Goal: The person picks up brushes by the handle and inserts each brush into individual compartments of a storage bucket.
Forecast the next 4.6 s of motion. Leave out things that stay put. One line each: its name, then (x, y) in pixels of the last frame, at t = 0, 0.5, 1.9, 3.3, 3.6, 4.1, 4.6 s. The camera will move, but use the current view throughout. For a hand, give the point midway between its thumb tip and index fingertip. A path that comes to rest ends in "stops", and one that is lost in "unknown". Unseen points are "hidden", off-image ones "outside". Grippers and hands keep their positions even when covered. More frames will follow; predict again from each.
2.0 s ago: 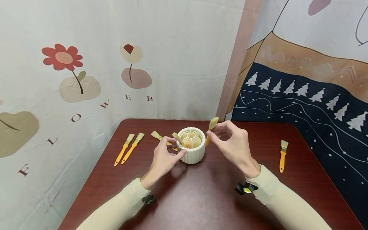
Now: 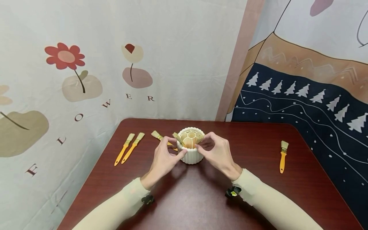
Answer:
yellow-handled brush: (197, 142) (196, 144) (182, 140) stops
right hand: (193, 145) (192, 147) (202, 145) (240, 143) (249, 141) (260, 141) (267, 142)

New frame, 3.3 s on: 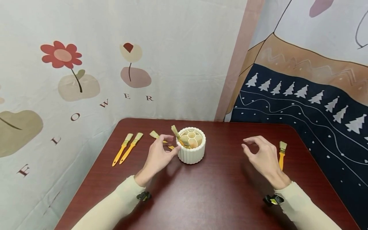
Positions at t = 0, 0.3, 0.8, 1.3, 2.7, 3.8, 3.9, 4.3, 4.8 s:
right hand: (240, 143) (248, 142) (259, 141) (266, 142) (278, 151) stops

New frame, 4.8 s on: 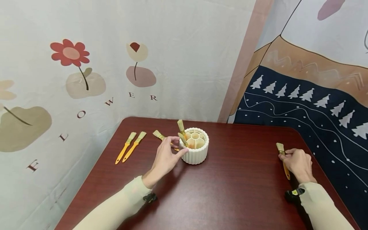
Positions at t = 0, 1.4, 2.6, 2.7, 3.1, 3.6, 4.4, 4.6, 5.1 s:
yellow-handled brush: (283, 160) (268, 152) (249, 148) (248, 148) (242, 147) (236, 144) (223, 137) (219, 135) (210, 131)
right hand: (280, 155) (261, 146) (242, 142) (241, 141) (236, 142) (230, 141) (217, 134) (213, 134) (206, 131)

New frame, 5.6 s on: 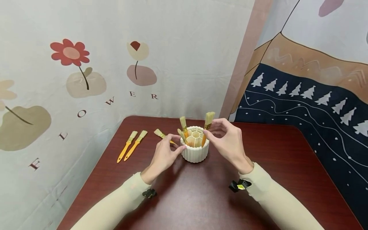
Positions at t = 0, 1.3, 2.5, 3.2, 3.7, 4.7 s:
yellow-handled brush: (206, 128) (202, 142) (197, 147) (200, 148) (196, 146) (196, 146)
right hand: (202, 129) (194, 142) (193, 147) (195, 147) (198, 143) (200, 139)

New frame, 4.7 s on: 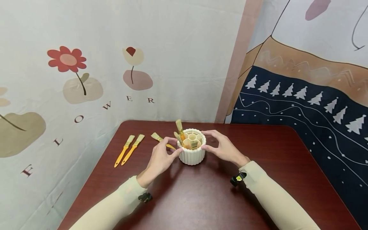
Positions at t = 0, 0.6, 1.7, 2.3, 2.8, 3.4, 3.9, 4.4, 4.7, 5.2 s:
yellow-handled brush: (163, 141) (163, 141) (164, 144) (165, 148) (166, 149) (166, 149) (165, 148) stops
left hand: (175, 147) (170, 146) (166, 154) (162, 154) (161, 150) (162, 152) (158, 151) (163, 147) stops
right hand: (196, 141) (196, 141) (196, 145) (195, 148) (195, 149) (195, 149) (194, 151) (194, 152) (194, 152) (197, 142)

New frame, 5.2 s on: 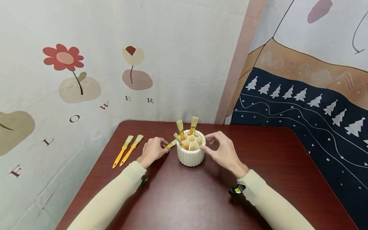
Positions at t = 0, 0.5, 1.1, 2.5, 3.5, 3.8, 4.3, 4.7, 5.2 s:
yellow-handled brush: (167, 148) (166, 147) (164, 145) (158, 141) (162, 140) (164, 138) (166, 135) (168, 134) (170, 132)
left hand: (163, 147) (163, 147) (159, 146) (154, 140) (156, 138) (159, 136) (161, 133) (162, 131) (164, 130)
right hand: (198, 144) (196, 140) (197, 141) (197, 147) (196, 150) (196, 151) (196, 152) (199, 145) (198, 144)

